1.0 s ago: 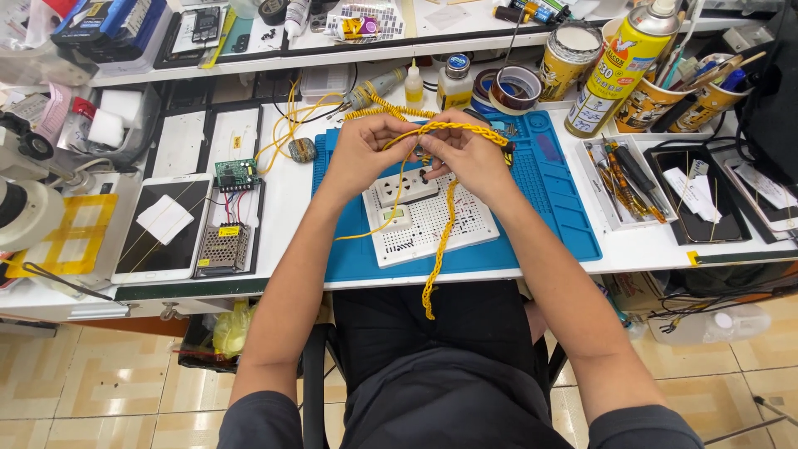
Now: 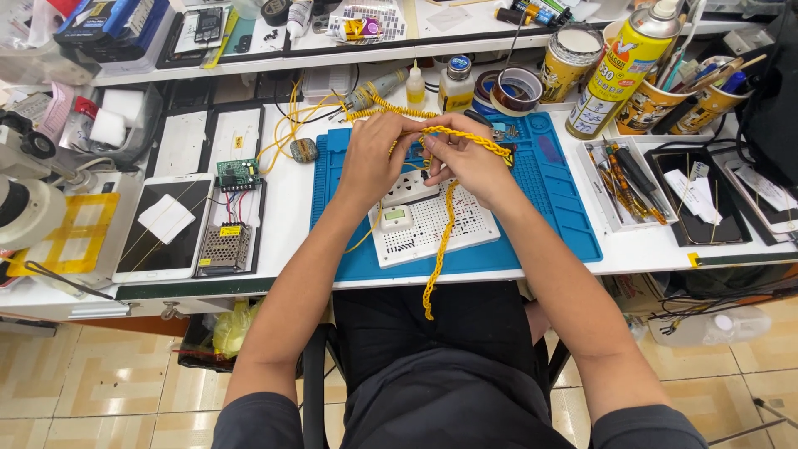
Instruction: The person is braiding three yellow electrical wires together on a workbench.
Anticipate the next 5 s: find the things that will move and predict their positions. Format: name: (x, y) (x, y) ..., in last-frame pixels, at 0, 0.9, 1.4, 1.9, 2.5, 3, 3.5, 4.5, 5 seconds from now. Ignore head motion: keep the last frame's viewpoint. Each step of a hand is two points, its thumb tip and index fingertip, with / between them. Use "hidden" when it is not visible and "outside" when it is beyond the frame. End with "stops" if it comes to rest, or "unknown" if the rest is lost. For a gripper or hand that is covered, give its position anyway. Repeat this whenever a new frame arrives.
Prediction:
braided yellow electrical wires: (456, 132) (433, 125) (420, 116) (427, 117) (450, 117) (451, 111) (450, 111) (449, 115) (443, 116)
left hand: (417, 133)/(424, 130) (403, 125)/(408, 122) (400, 118)/(403, 117) (407, 120)/(411, 116) (410, 118)/(414, 114) (411, 113)/(418, 110) (415, 117)/(417, 112) (420, 131)/(417, 118) (413, 131)/(413, 108)
right hand: (426, 139)/(420, 122) (437, 215)/(428, 162) unknown

